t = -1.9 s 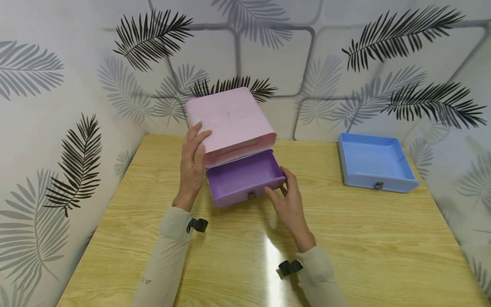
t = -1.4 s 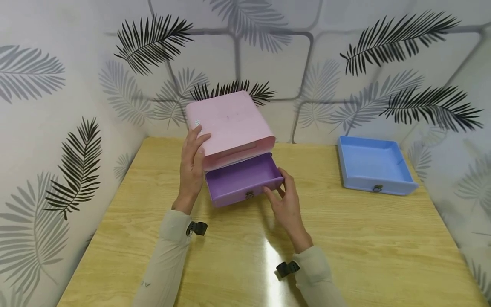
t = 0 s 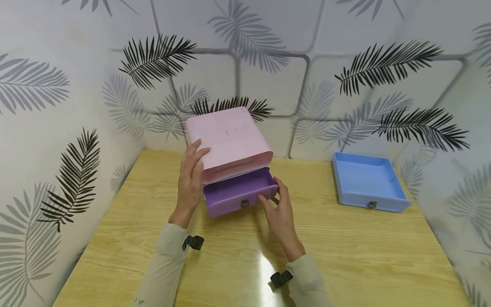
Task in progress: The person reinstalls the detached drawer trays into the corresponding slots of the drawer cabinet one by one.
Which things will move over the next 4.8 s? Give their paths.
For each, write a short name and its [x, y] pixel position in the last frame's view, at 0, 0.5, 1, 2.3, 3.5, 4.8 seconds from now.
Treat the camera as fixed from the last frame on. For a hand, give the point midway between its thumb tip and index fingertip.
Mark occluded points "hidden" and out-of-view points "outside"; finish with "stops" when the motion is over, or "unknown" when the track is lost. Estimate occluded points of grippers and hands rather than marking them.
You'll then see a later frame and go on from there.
purple drawer tray: [240, 192] [239, 191] [239, 188] [238, 183] stops
right hand: [267, 183] [265, 179] [264, 176] [261, 173] [261, 173] [318, 190]

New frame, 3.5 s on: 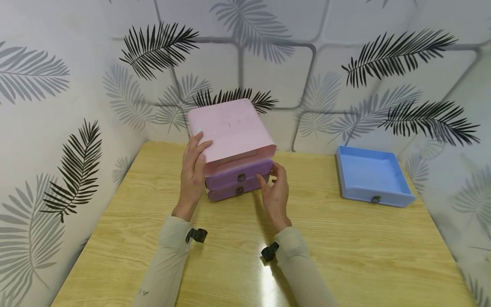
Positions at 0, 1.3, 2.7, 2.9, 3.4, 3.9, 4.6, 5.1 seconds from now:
purple drawer tray: [239, 176] [228, 174] stops
blue drawer tray: [374, 177] [374, 177] [367, 178] [365, 180] [359, 184] [354, 187] [351, 186] [349, 186]
right hand: [263, 167] [322, 184] [343, 191] [340, 192] [334, 195] [329, 197] [349, 202] [353, 208]

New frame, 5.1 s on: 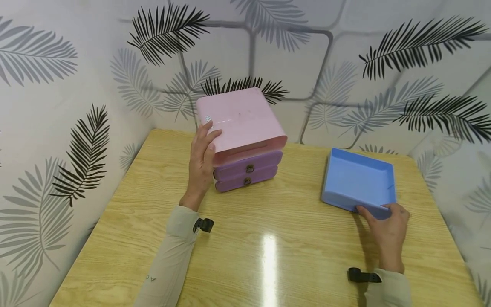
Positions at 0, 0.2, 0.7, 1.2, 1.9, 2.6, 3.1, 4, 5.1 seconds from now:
blue drawer tray: [360, 182] [356, 184] [330, 180] [321, 190] [282, 195] [269, 196] [265, 191] [260, 182] [258, 170]
right hand: [362, 205] [360, 206] [345, 207] [342, 220] [310, 224] [300, 223] [294, 222] [287, 204] [290, 168]

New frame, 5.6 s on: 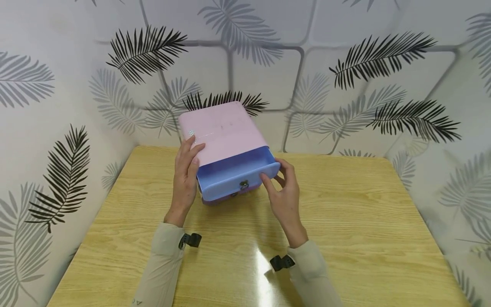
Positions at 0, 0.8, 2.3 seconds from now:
blue drawer tray: [239, 175] [235, 169] [234, 163]
right hand: [267, 166] [265, 156] [263, 165]

